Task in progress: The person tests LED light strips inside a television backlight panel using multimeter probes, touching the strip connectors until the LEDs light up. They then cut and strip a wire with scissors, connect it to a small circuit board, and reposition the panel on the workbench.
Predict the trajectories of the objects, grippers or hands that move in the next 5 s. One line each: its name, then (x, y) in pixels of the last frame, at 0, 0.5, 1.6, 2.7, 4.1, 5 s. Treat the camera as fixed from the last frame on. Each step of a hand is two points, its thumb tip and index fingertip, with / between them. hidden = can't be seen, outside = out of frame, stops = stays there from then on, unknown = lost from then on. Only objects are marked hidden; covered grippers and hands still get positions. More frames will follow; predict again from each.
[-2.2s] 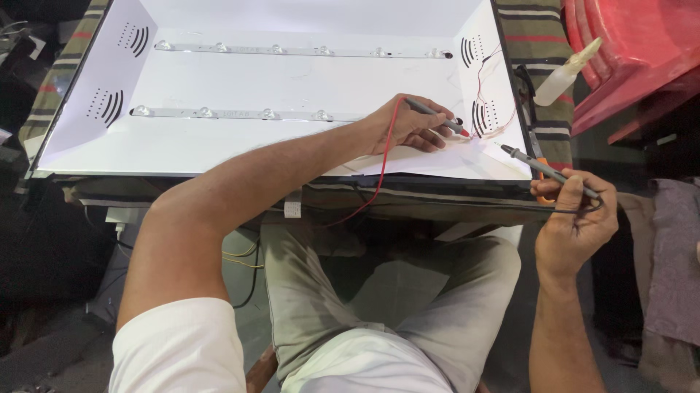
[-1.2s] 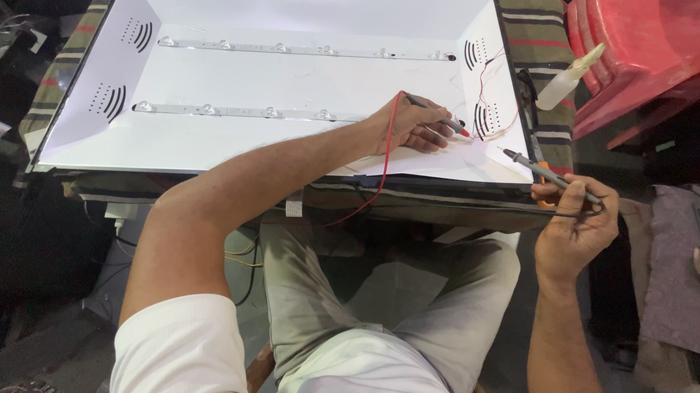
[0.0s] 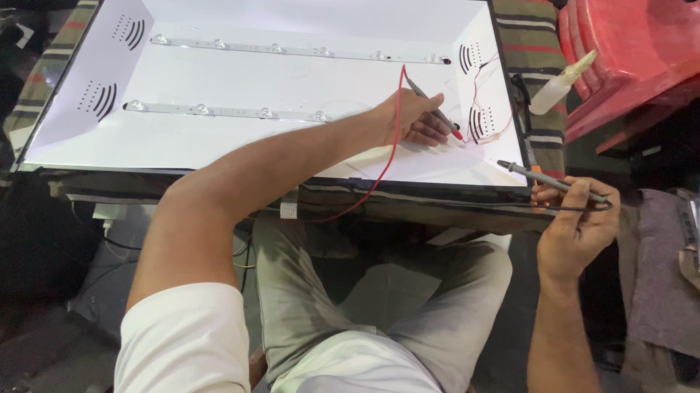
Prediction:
red-tipped multimeter probe: (434, 109) (444, 82) (432, 72) (423, 73) stops
black-tipped multimeter probe: (551, 181) (546, 151) (515, 128) (470, 109) (462, 107) (444, 113)
left hand: (442, 95)/(445, 122) (453, 68)/(450, 92) (441, 59)/(437, 83) (432, 61)/(429, 86) (433, 60)/(429, 87) (426, 59)/(422, 83)
right hand: (582, 183)/(570, 190) (575, 147)/(564, 156) (542, 124)/(533, 132) (480, 108)/(478, 108) (471, 106)/(470, 106) (453, 110)/(454, 111)

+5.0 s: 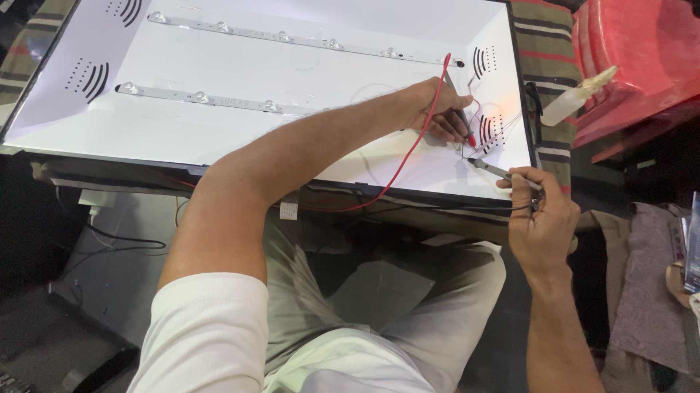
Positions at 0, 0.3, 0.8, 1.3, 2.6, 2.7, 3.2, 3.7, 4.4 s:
red-tipped multimeter probe: (459, 110) (455, 111) (453, 111) (453, 106) (463, 110) (463, 109) (462, 120) (489, 137) (488, 132)
black-tipped multimeter probe: (503, 174) (490, 180) (484, 184) (487, 183) (502, 189) (501, 188) (503, 199) (537, 226) (537, 218)
left hand: (470, 97)/(462, 120) (466, 96)/(459, 121) (465, 95)/(456, 121) (465, 95)/(458, 121) (478, 98)/(468, 123) (474, 100)/(466, 128) (474, 109)/(464, 138) (505, 124)/(491, 147) (502, 119)/(490, 145)
right hand: (515, 173)/(514, 171) (497, 185)/(502, 180) (486, 193)/(493, 183) (489, 193)/(495, 184) (504, 200)/(511, 191) (505, 198)/(510, 191) (505, 210)/(511, 200) (541, 233)/(547, 225) (544, 225)/(549, 219)

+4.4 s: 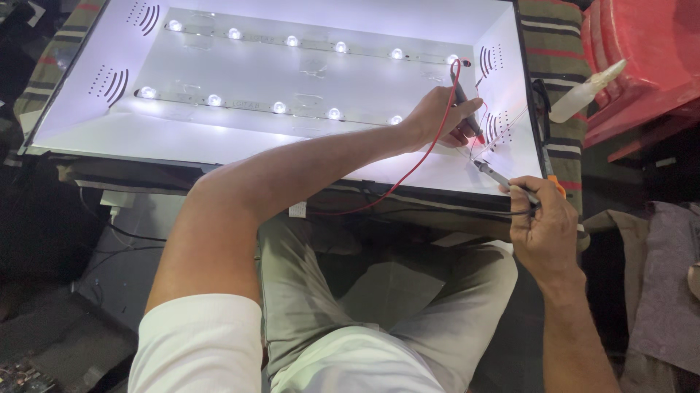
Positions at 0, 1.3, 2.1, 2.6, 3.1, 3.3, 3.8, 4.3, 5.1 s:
red-tipped multimeter probe: (468, 111) outside outside outside outside outside outside outside outside
black-tipped multimeter probe: (504, 182) (610, 39) (580, 5) (620, 13) (637, 21) (639, 22) (640, 21) (614, 12) (610, 7)
left hand: (479, 99)/(470, 124) outside outside outside outside/(539, 0) outside outside/(538, 11) outside/(538, 2) outside/(539, 0)
right hand: (510, 188)/(515, 183) (614, 43)/(615, 35) outside (605, 8)/outside (622, 14)/(626, 5) (626, 16)/(627, 8) (626, 18)/(627, 8) (599, 14)/(607, 6) (601, 10)/outside

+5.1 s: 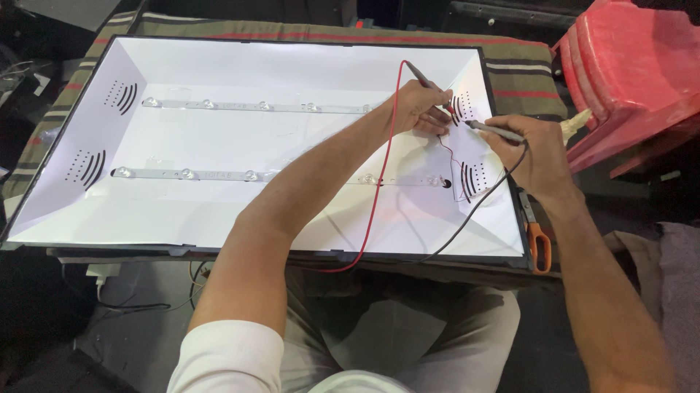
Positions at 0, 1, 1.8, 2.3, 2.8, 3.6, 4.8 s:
black-tipped multimeter probe: (494, 131) (481, 132) stops
right hand: (484, 135)/(489, 119) (470, 138)/(476, 122) stops

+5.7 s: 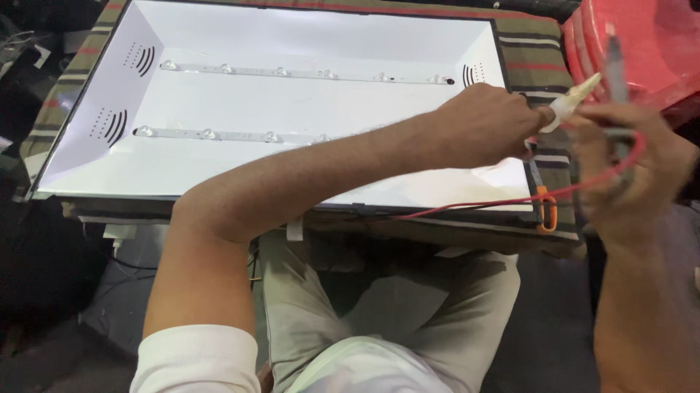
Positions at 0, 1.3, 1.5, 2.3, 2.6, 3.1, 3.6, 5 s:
red-tipped multimeter probe: (612, 132) (558, 200) hidden hidden hidden hidden hidden (564, 205)
black-tipped multimeter probe: (618, 98) (554, 194) stops
thin backlight wires with white connector: hidden (496, 133) (495, 131) (531, 155) (552, 141) (531, 157) (536, 147) (545, 135)
left hand: (524, 155)/(535, 122) (482, 122)/(478, 125) (484, 127)/(477, 130) (521, 139)/(532, 142) (552, 143)/(553, 140) (538, 147)/(540, 141) (535, 142)/(536, 145) (541, 141)/(534, 151)
right hand: (583, 123)/(591, 112) (573, 237)/(568, 213) (587, 210)/(592, 190) (545, 161)/(549, 157) (567, 143)/(561, 145) (552, 160)/(556, 151) (548, 153)/(547, 150) (591, 143)/(568, 140)

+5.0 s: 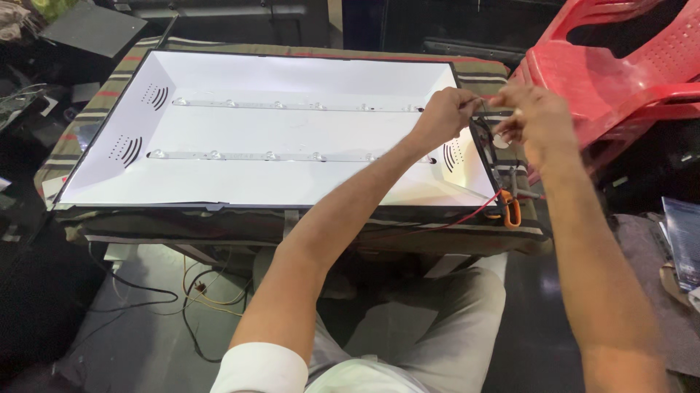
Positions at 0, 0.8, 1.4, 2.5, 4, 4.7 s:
thin backlight wires with white connector: (485, 100) (481, 96) (489, 85) (476, 43) (479, 63) (481, 74)
left hand: (480, 101)/(478, 112) (462, 105)/(473, 109) (471, 95)/(486, 88) (461, 54)/(466, 55) (468, 77)/(469, 76) (474, 66)/(478, 60)
right hand: (511, 94)/(498, 98) (501, 108)/(503, 113) (510, 108)/(511, 103) (493, 33)/(492, 35) (485, 57)/(478, 63) (485, 81)/(483, 70)

